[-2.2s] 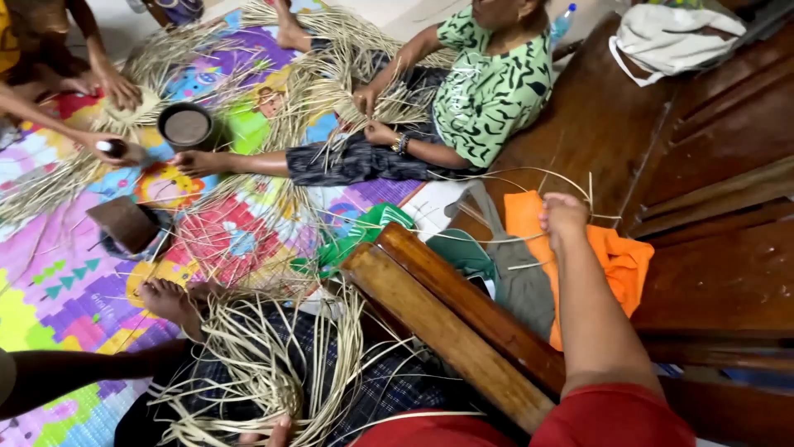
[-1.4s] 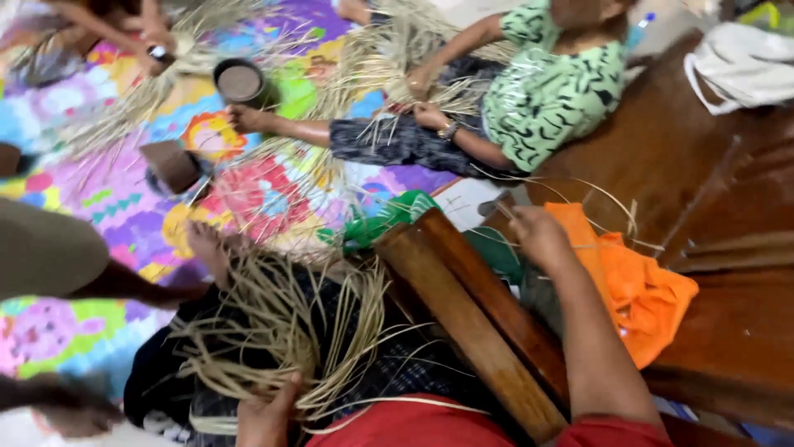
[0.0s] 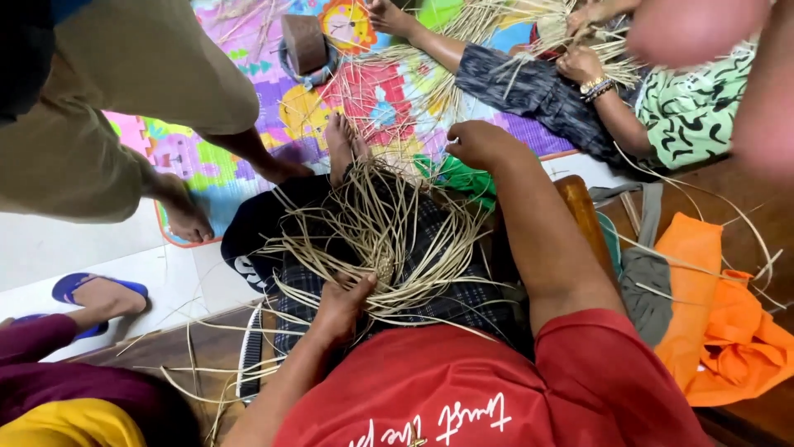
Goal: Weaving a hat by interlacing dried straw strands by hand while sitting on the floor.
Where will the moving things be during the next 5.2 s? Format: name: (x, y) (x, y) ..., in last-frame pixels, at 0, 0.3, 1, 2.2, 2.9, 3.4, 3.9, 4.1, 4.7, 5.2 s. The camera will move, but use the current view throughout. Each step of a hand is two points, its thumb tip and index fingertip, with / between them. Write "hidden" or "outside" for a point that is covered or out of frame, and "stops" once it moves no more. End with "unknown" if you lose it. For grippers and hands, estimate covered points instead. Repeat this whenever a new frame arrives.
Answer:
partly woven straw hat: (382, 255) (385, 256) (382, 263) (377, 253) hidden hidden hidden (376, 328) (385, 299) (375, 289)
bunch of loose straw strands: (391, 124) (391, 124) (391, 124) (391, 124) (391, 124) (426, 116) (422, 164) (416, 175) (561, 140) (702, 302)
right hand: (451, 148)/(451, 141) (450, 150)/(453, 144) (465, 147)/(466, 141) (398, 75)/(394, 74) (432, 136)/(430, 130) (433, 130)/(422, 116) (437, 167)/(440, 175) (418, 183)/(425, 186) (611, 161)/(617, 164) (763, 302)/(748, 277)

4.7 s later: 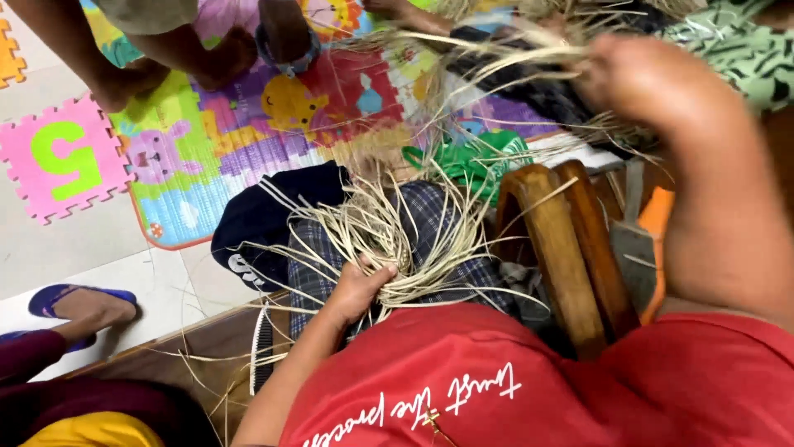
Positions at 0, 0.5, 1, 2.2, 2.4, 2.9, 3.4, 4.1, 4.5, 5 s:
bunch of loose straw strands: (546, 60) (683, 176) (604, 233) (545, 233) (566, 238) (623, 223) (709, 204) (684, 204) (698, 214) (698, 214)
single long straw strand: hidden hidden hidden hidden hidden (498, 226) (515, 261) (345, 194) (406, 254) (342, 256)
left hand: (394, 270)/(390, 271) (383, 265)/(379, 266) (389, 269)/(384, 267) (437, 211)/(449, 195) (440, 227)/(450, 213) (400, 241)/(402, 229) (412, 268)/(416, 261) (172, 315)/(181, 297) (383, 264)/(379, 255) (288, 274)/(292, 265)
right hand: (592, 82)/(597, 86) (738, 181)/(723, 160) (628, 241)/(627, 235) (571, 224)/(556, 217) (593, 229)/(579, 216) (674, 211)/(660, 204) (788, 254)/outside (691, 253)/(691, 232) (450, 254)/(429, 238) (377, 251)/(389, 239)

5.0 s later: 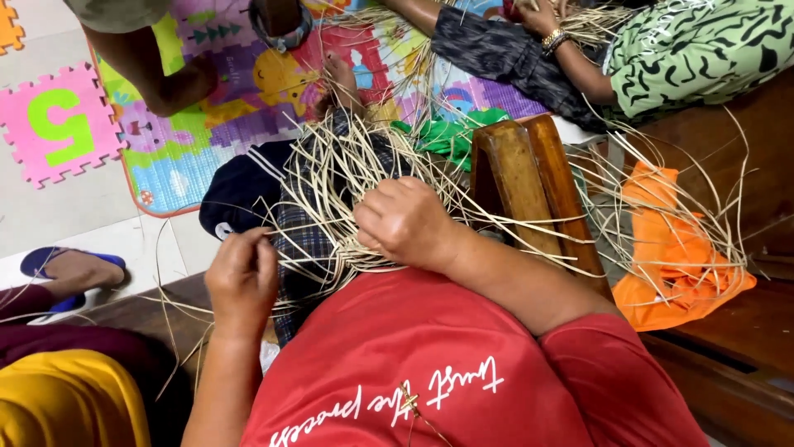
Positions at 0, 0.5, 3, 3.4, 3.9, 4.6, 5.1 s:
single long straw strand: (316, 226) (304, 227) (351, 118) (315, 178) (312, 202) (385, 173) (385, 200)
left hand: (261, 239)/(265, 231) (203, 255)/(213, 248) (222, 237)/(230, 232) (156, 221)/(120, 195) (312, 215)/(314, 208) (318, 226)/(315, 237) (346, 226)/(344, 234)
right hand: (351, 220)/(364, 213) (402, 183)/(412, 181) outside (345, 172)/(331, 169) (326, 198)/(321, 197) (462, 118)/(452, 118) (417, 180)/(404, 178)

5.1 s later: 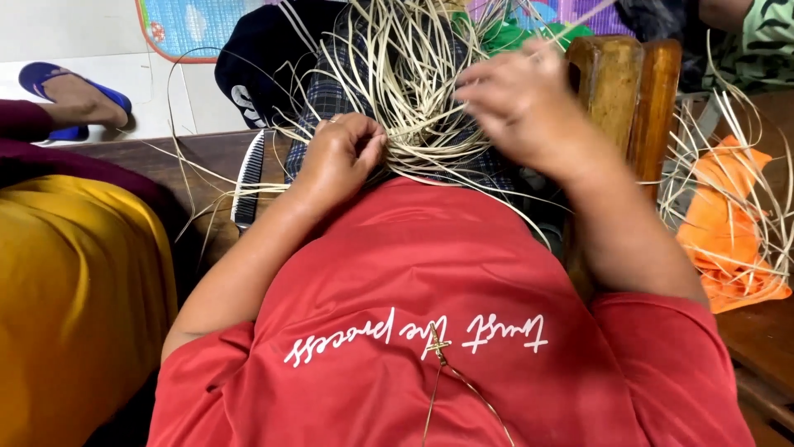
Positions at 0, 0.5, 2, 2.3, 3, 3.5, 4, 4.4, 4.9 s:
single long straw strand: (434, 118) (404, 131) hidden hidden hidden hidden hidden hidden hidden
left hand: (380, 140)/(376, 149) (373, 139)/(367, 147) (394, 143)/(394, 139) (392, 145)/(396, 144) (389, 138)/(386, 136) (389, 137)/(388, 135) (394, 137)/(392, 137) (388, 133)/(391, 131) (385, 133)/(388, 131)
right hand: (478, 102)/(464, 96) (428, 127)/(428, 124) (414, 134)/(422, 131) (410, 136)/(415, 132) (416, 132)/(419, 131) (423, 131)/(429, 132) (424, 121)/(415, 118) (423, 113)/(409, 109) (417, 126)/(409, 121)

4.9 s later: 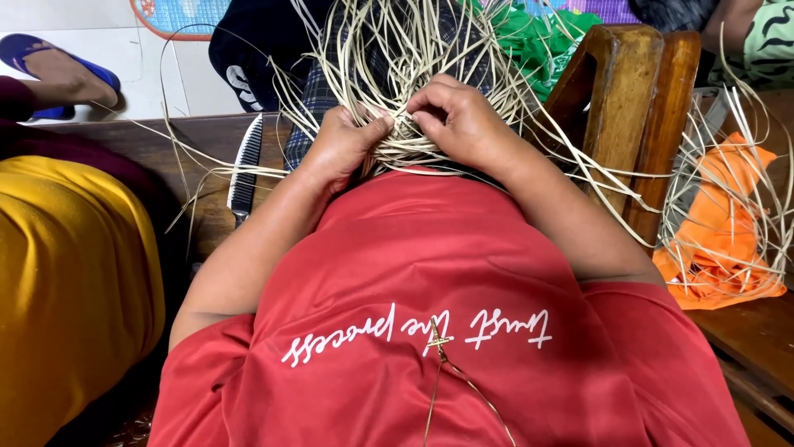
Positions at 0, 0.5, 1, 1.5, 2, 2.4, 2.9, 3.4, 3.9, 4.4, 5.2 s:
right hand: (421, 117)/(412, 112) (434, 113)/(414, 109) (432, 116)/(408, 111) (430, 121)/(409, 116) (433, 131)/(414, 128) (427, 131)/(414, 129) (403, 145)/(406, 143) (411, 138)/(408, 135) (419, 117)/(404, 116) (414, 116)/(402, 110) (409, 110)/(404, 110)

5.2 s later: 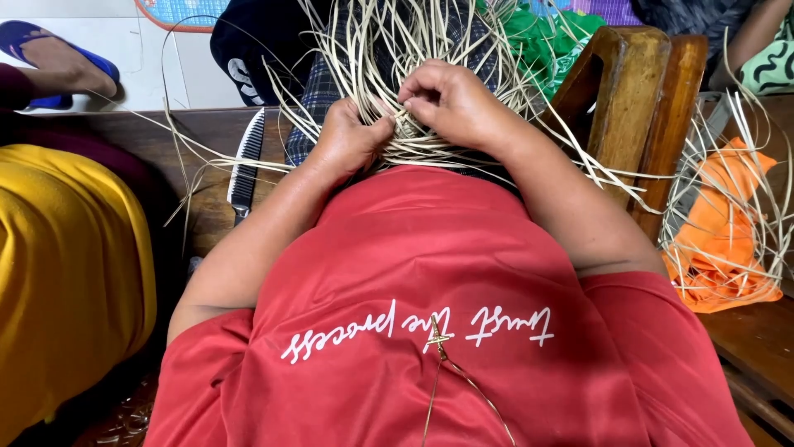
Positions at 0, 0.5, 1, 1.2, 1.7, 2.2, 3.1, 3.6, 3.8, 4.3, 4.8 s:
right hand: (412, 106)/(406, 106) (405, 137)/(410, 138) (406, 137)/(406, 133) (416, 138)/(412, 137) (406, 118)/(404, 122) (413, 123)/(411, 132) (431, 124)/(421, 112) (429, 117)/(408, 109) (426, 119)/(404, 113) (393, 108)/(396, 108) (422, 154)/(428, 150)

